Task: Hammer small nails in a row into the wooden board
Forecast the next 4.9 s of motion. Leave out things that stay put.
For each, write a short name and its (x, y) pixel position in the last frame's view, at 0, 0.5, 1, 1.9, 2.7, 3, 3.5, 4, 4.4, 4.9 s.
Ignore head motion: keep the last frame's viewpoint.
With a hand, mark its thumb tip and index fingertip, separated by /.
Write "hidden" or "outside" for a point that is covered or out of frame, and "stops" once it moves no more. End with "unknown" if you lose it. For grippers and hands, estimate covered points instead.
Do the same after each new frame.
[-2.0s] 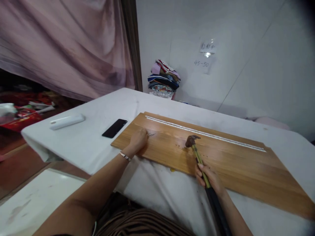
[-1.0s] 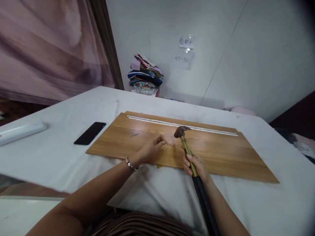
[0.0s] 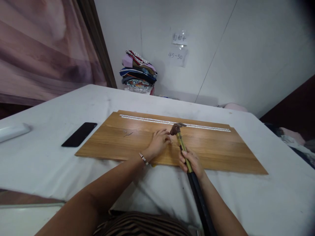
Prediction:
left hand: (170, 141)/(172, 142) (169, 143)/(171, 140) (151, 138)/(153, 136) stops
right hand: (182, 151)/(177, 146) (182, 151)/(176, 146) (179, 153)/(175, 150) (179, 154)/(176, 154) stops

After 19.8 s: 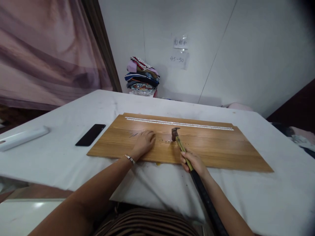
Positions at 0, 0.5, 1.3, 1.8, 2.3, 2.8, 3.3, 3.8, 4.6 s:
claw hammer with yellow and black handle: (190, 167) (191, 167) (191, 167) (190, 167) (190, 167) (190, 167) (190, 168) (191, 161) (146, 151)
left hand: (155, 137)/(156, 136) (155, 137)/(156, 135) (155, 137)/(156, 136) (155, 137)/(156, 135) (155, 137)/(156, 135) (155, 137)/(156, 136) (152, 134)/(154, 133) (190, 137)/(190, 140) (164, 132)/(165, 139)
right hand: (181, 152)/(181, 153) (180, 152)/(180, 152) (180, 152)/(179, 152) (180, 153)/(179, 152) (180, 153)/(181, 153) (180, 152)/(181, 154) (181, 152)/(178, 150) (187, 146)/(183, 140) (200, 139)/(199, 137)

